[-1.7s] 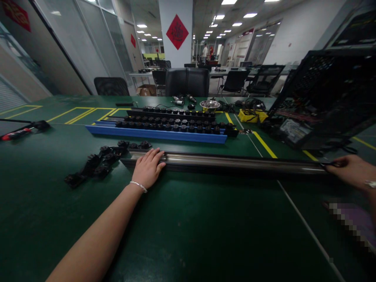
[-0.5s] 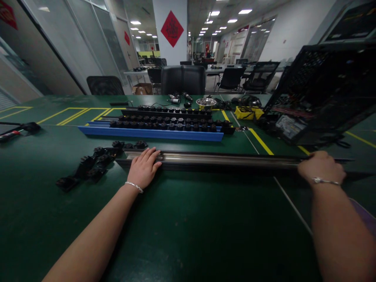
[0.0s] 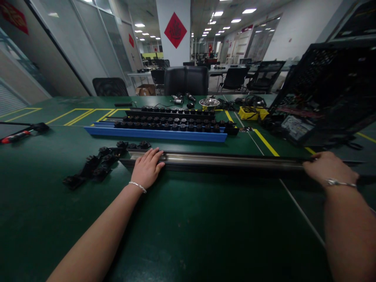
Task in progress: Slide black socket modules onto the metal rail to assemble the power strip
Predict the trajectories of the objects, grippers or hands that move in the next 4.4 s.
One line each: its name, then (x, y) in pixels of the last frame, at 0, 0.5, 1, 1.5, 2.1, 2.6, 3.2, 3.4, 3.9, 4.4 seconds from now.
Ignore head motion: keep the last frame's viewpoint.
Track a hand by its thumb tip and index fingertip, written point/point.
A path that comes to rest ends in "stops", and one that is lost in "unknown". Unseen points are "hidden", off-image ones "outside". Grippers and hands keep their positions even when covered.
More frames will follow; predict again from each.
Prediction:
black socket module: (314, 160) (308, 159) (302, 158) (297, 158) (290, 158) (284, 158) (278, 158) (274, 157) (270, 158) (267, 157)
right hand: (302, 161)/(310, 158) (297, 161)/(304, 158) (292, 160)/(299, 158) (286, 161)/(294, 158) (280, 160)/(287, 157) (275, 160)/(280, 157) (271, 160)/(275, 157) (267, 160)/(271, 157) (262, 159)/(266, 158) (259, 159)/(263, 157)

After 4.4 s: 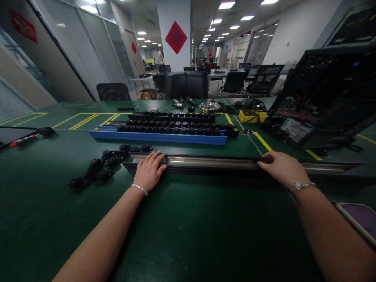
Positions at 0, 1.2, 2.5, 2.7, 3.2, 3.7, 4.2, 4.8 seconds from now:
black socket module: (267, 160) (251, 161) (231, 161) (228, 162) (221, 162) (216, 161) (211, 161) (209, 161)
left hand: (164, 165)/(164, 155) (164, 165)/(164, 155) (164, 165)/(164, 155) (164, 165)/(164, 155) (164, 166)/(164, 155) (164, 166)/(164, 155) (164, 165)/(160, 152) (196, 165)/(193, 153)
right hand: (259, 161)/(263, 160) (245, 163)/(247, 157) (231, 165)/(233, 157) (230, 166)/(231, 157) (226, 168)/(227, 162) (221, 172)/(219, 165) (217, 175)/(213, 166) (217, 177)/(211, 167)

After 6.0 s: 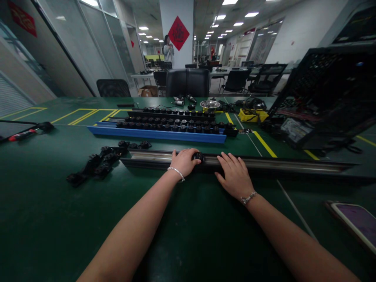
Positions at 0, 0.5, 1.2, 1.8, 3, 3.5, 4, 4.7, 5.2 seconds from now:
black socket module: (199, 157) (190, 157) (179, 157) (172, 157) (153, 156) (149, 156) (141, 155) (135, 155) (128, 154)
left hand: (199, 160)/(199, 154) (189, 160)/(189, 153) (176, 159)/(178, 152) (169, 159)/(171, 151) (151, 158)/(153, 150) (146, 158)/(149, 150) (140, 157)/(142, 150) (133, 157)/(135, 150) (129, 156)/(129, 148)

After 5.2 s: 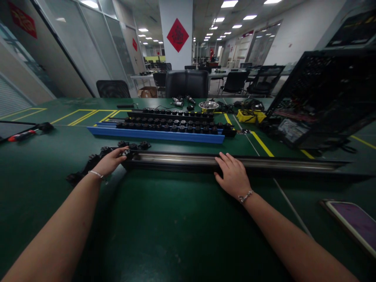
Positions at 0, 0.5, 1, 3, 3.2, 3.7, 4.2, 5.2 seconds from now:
long black metal rail: (239, 164) (240, 164) (239, 165) (227, 144) (225, 132) (217, 120) (203, 136) (210, 139)
long blue rail with sockets: (158, 136) (158, 136) (158, 136) (157, 131) (159, 132) (160, 140) (175, 158) hidden
left hand: (129, 156)/(129, 148) (127, 155)/(128, 149) (124, 155)/(124, 149) (152, 135)/(152, 134) (168, 140)/(167, 133) (172, 144)/(170, 143) (197, 166)/(194, 164) unknown
right hand: (217, 171)/(216, 158) (217, 171)/(216, 159) (217, 172)/(216, 160) (237, 151)/(239, 149) (231, 138)/(234, 136) (218, 124)/(219, 121) (194, 135)/(193, 134) (186, 137)/(188, 139)

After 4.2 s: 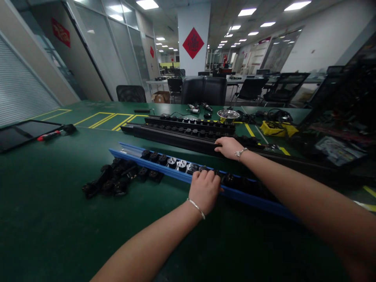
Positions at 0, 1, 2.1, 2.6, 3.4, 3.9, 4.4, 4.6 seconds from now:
long black metal rail: (226, 150) (237, 156) (235, 160) stops
long blue rail with sockets: (200, 179) hidden (276, 195) stops
black socket module: (146, 154) (146, 154) (146, 154) (216, 179) (203, 175) (196, 174) (190, 173) (187, 172)
right hand: (216, 149)/(214, 147) (207, 151)/(208, 152) (220, 185)/(220, 167) (223, 186)/(226, 173) (224, 182)/(227, 173) stops

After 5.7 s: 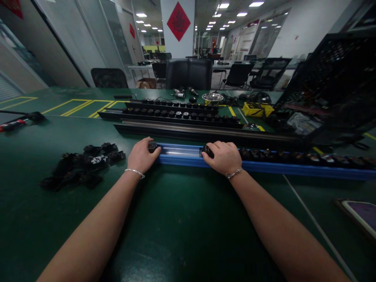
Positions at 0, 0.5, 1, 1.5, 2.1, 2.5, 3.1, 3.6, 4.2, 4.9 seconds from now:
long blue rail with sockets: (253, 162) (250, 163) (250, 163) (248, 163) (249, 163) (247, 164) (245, 164) (243, 164) stops
black socket module: (153, 146) (146, 146) (142, 145) (125, 145) (117, 150) stops
black socket module: (208, 150) (208, 150) (208, 150) (208, 150) (207, 152) (199, 152) (189, 152) (181, 151) (180, 150) (174, 150)
left hand: (159, 148)/(154, 140) (151, 146)/(148, 139) (147, 146)/(142, 137) (131, 145)/(123, 137) (122, 144)/(116, 135) (179, 157)/(178, 144) (181, 166)/(184, 154) (182, 167)/(188, 152) (181, 166)/(189, 151) (179, 165)/(184, 150)
right hand: (204, 152)/(208, 148) (204, 152)/(208, 148) (205, 152)/(209, 148) (205, 152)/(209, 148) (207, 154)/(209, 145) (209, 157)/(204, 153) (199, 162)/(195, 154) (197, 164)/(190, 151) stops

